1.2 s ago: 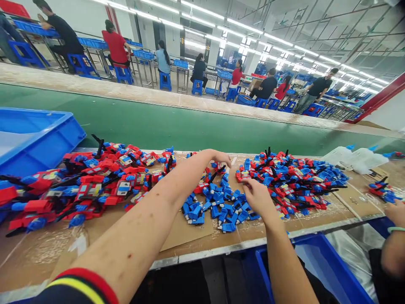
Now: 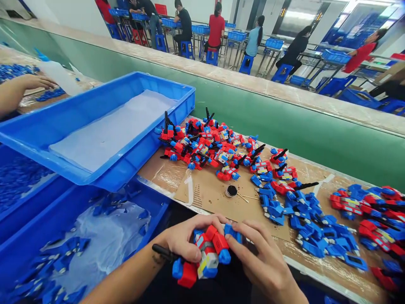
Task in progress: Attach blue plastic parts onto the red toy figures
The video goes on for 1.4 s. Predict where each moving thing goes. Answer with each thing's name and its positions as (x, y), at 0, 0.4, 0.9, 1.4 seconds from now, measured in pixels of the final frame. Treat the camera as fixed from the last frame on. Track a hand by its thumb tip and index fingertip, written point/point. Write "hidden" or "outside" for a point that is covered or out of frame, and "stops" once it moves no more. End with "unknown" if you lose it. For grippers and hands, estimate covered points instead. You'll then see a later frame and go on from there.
red toy robot figure with black weapon: (204, 252) (201, 241) (191, 204) (192, 205)
small blue plastic part: (232, 233) (228, 225) (237, 188) (243, 179)
left hand: (199, 275)/(219, 246) (197, 250)/(215, 234) (190, 202)/(198, 189) (193, 202)/(199, 193)
right hand: (246, 243)/(226, 239) (228, 227)/(227, 216) (234, 190)/(233, 184) (238, 182)/(242, 175)

